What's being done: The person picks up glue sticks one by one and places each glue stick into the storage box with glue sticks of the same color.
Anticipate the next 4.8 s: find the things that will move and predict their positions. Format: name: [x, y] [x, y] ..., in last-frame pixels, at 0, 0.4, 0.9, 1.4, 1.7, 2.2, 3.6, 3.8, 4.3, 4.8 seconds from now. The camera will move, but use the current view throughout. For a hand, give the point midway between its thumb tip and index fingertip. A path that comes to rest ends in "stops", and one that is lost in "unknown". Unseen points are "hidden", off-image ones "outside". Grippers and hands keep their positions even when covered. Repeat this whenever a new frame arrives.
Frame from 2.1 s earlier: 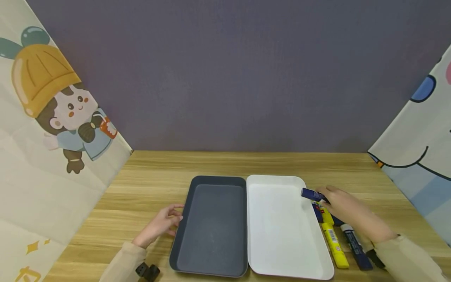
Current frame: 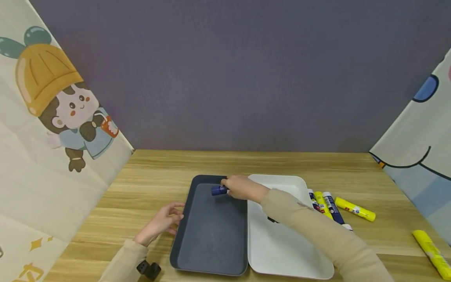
dark blue glue stick: [225, 190] [223, 191] [223, 193] [221, 194] [222, 193] [221, 187] [222, 181] stops
yellow glue stick: [432, 252] [436, 238] [440, 236] [442, 227] stops
right hand: [227, 192] [224, 192] [224, 193] [223, 194] [222, 193] [223, 190] [273, 188] [287, 189] [316, 195] [335, 206]

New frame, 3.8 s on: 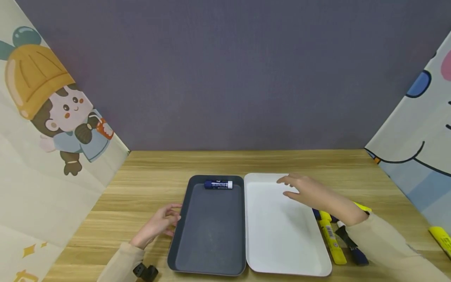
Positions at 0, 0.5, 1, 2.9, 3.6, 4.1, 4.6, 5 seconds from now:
dark blue glue stick: [354, 248] [354, 248] [354, 248] [355, 221] [357, 224] [357, 220] [357, 217] [352, 211]
right hand: [285, 191] [314, 197] [333, 208] [349, 222] [353, 226] unknown

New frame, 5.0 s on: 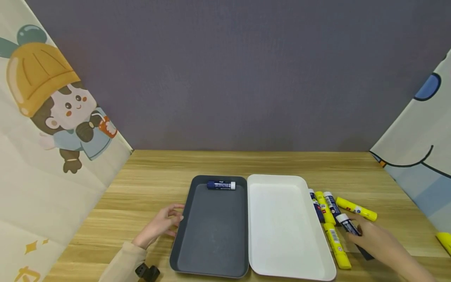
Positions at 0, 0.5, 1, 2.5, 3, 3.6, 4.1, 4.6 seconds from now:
dark blue glue stick: [354, 236] [341, 225] [326, 216] [276, 200] [259, 196] [241, 198] [227, 205] [222, 208]
right hand: [350, 227] [340, 218] [321, 210] [272, 196] [254, 193] [236, 196] [223, 206] [217, 209]

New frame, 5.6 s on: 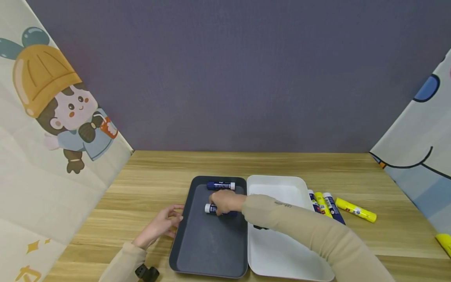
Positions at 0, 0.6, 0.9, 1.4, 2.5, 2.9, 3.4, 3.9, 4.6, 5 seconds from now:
dark blue glue stick: [221, 211] [221, 211] [221, 209] [223, 201] [224, 192] stops
right hand: [216, 211] [217, 212] [218, 209] [223, 207] [264, 205] [280, 205] [300, 208] [323, 216] [335, 227] [336, 231]

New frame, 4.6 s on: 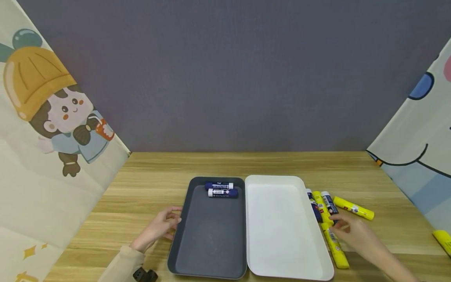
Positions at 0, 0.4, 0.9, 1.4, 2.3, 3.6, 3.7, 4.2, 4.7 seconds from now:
yellow glue stick: [335, 245] [335, 245] [335, 245] [333, 246] [337, 247] [335, 234] [333, 232] [323, 222] [310, 212]
right hand: [334, 226] [335, 230] [336, 235] [336, 236] [337, 240] [334, 226] [332, 224] [321, 217] [307, 207]

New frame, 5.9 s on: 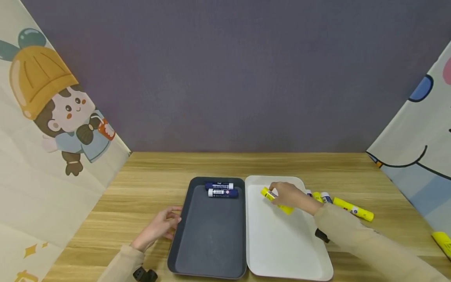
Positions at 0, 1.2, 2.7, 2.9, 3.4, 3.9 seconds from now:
yellow glue stick: [277, 201] [271, 193] stops
left hand: [183, 215] [191, 209] stops
right hand: [273, 198] [268, 192] [285, 191] [292, 192] [311, 191] [336, 192]

